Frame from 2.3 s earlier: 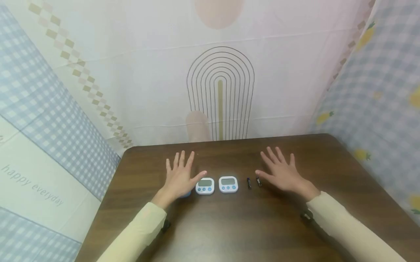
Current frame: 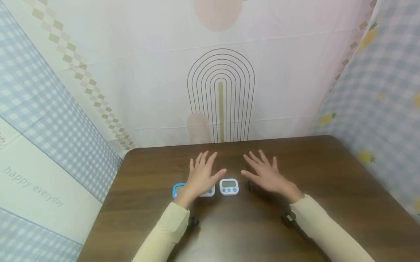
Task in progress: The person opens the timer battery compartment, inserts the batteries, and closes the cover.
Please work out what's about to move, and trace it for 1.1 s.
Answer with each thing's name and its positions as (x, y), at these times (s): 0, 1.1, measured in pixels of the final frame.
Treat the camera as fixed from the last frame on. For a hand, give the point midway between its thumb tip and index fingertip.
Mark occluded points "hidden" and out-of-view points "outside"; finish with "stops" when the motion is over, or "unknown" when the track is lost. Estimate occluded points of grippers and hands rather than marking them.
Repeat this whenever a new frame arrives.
left hand: (222, 161) (235, 178)

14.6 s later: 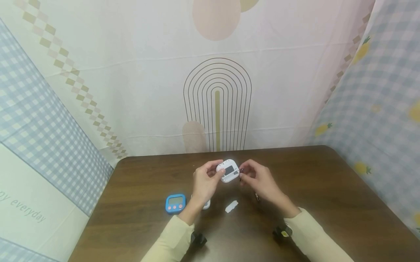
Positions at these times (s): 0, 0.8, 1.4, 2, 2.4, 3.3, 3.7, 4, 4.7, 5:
black AAA battery: (242, 171) (242, 169) (238, 171) (234, 176) stops
right hand: (241, 173) (240, 171) (239, 171) (234, 176) (232, 179) (232, 182) (233, 179) (235, 172) (233, 175) (233, 176)

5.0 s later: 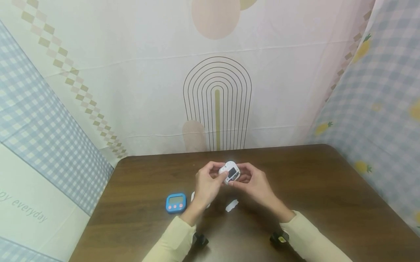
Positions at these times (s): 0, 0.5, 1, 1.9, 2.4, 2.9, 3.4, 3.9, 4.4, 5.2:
white battery cover: (232, 205) (232, 205) (232, 205) (232, 205) (232, 205) (231, 209) (232, 209) (233, 211) (232, 207) (234, 191)
right hand: (233, 175) (234, 176) (235, 176) (233, 180) (233, 203) (237, 208) (237, 210) (238, 211) (235, 208) (233, 192)

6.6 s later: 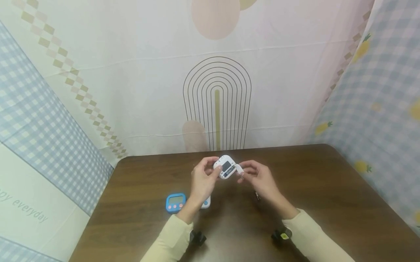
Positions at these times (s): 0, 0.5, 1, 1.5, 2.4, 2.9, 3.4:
white battery cover: (240, 170) (241, 168) (239, 171) (234, 176) stops

